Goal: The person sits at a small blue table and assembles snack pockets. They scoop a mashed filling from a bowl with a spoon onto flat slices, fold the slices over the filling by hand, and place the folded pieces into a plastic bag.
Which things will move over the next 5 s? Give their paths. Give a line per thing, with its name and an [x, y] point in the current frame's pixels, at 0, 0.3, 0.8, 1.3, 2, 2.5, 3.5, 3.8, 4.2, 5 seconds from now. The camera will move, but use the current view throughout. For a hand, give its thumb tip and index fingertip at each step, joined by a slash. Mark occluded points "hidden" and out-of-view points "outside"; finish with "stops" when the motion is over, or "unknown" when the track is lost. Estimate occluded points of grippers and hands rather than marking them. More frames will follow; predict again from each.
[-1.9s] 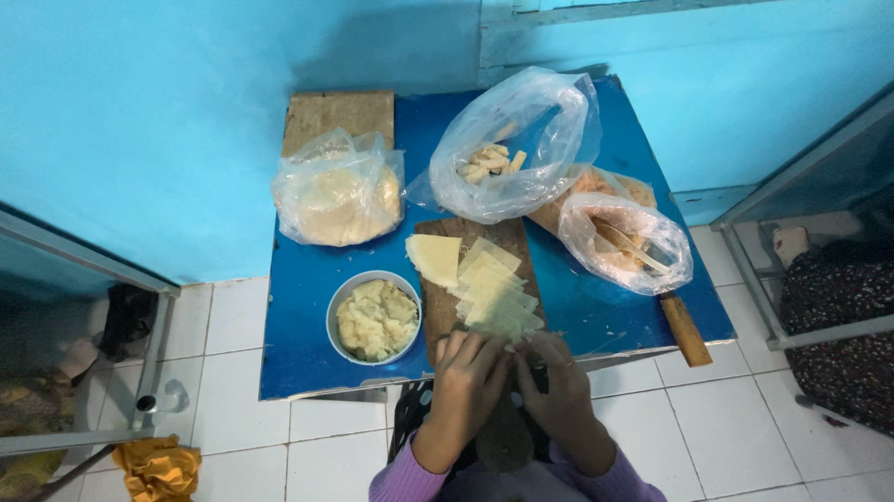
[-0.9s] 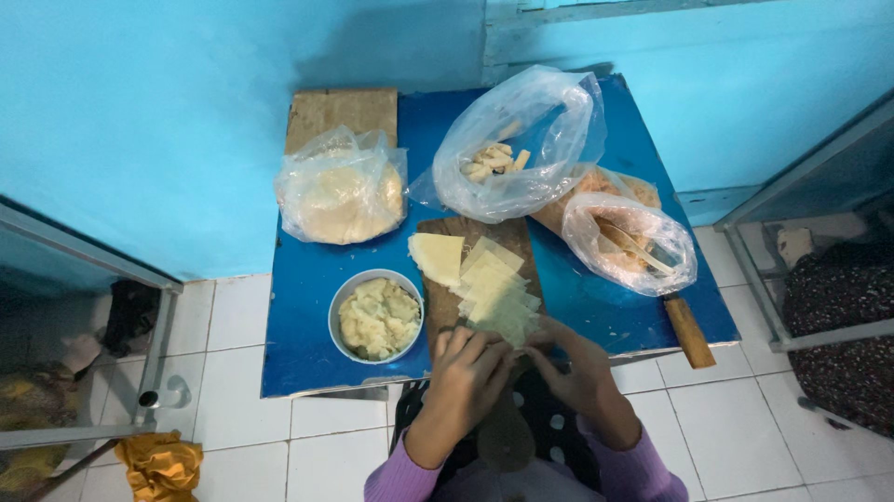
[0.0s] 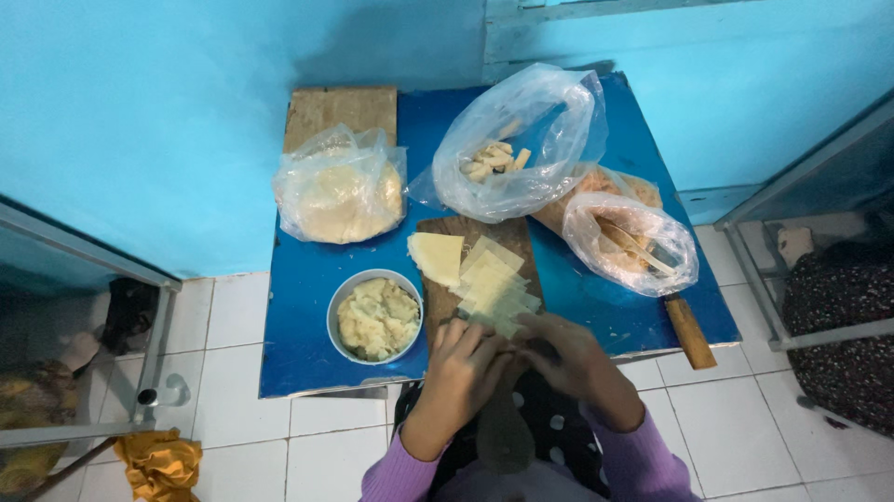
pale plastic spoon: [638, 251] [638, 251] [638, 251] [638, 251] [638, 251] [635, 250] [630, 248] [655, 258] [663, 283] [525, 314]
thin pale yellow wrapper slice: [507, 332] [505, 329] [502, 324] [501, 330] [476, 296] [469, 297] [466, 311] stops
left hand: [501, 360]/[503, 344] [499, 349]/[501, 337] [494, 343]/[499, 326] [489, 330]/[490, 318] [506, 341]/[486, 289] [497, 344]/[480, 298] [487, 339]/[473, 327] [482, 338]/[471, 321] [480, 330]/[476, 315] [488, 345]/[500, 319]
right hand: [521, 353]/[520, 317] [521, 341]/[513, 302] [516, 341]/[509, 310] [521, 331]/[509, 309] [527, 329]/[541, 278] [576, 252]/[621, 184] [638, 258]/[654, 234] [678, 259]/[702, 243] [702, 297]/[727, 281] [574, 319]/[586, 294]

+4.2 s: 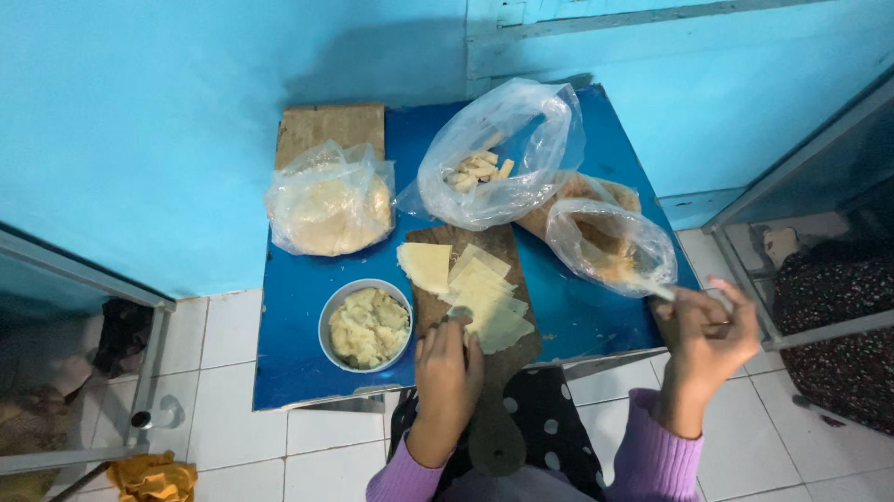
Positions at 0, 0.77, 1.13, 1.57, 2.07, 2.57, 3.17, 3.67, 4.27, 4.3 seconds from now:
pale plastic spoon: [648, 284] [516, 320] [516, 320] [514, 321] [635, 283] [619, 255] stops
left hand: [472, 337]/[468, 322] [481, 351]/[491, 325] [479, 350]/[487, 327] [483, 353]/[497, 325] [479, 341]/[476, 319] [473, 350]/[479, 333] [489, 346]/[490, 335] [490, 348]/[491, 328] [490, 362]/[492, 336] [490, 359]/[492, 336]
right hand: [686, 296]/[710, 281] [565, 323]/[575, 298] [566, 323]/[577, 298] [565, 322]/[576, 298] [682, 302]/[704, 292] [559, 318]/[591, 284] [518, 336]/[544, 293] [506, 348]/[516, 317] [515, 342]/[510, 324] [514, 344]/[510, 324]

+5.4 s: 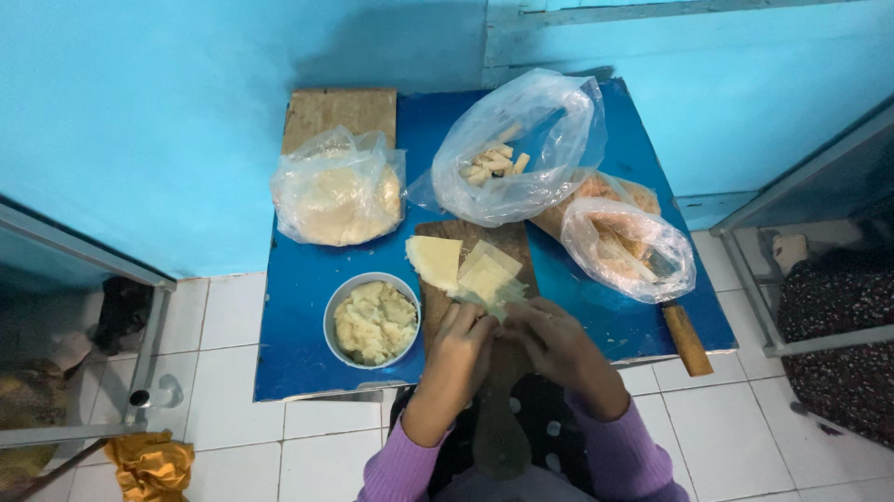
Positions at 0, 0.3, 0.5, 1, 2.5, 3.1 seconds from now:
left hand: [488, 336]/[494, 325] [488, 341]/[492, 325] [487, 342]/[492, 324] [488, 345]/[495, 322] [488, 330]/[487, 316] [486, 320]/[488, 307]
right hand: [514, 335]/[509, 306] [509, 330]/[503, 300] [509, 330]/[503, 299] [509, 329]/[501, 294] [512, 325]/[505, 298] [508, 318]/[503, 299]

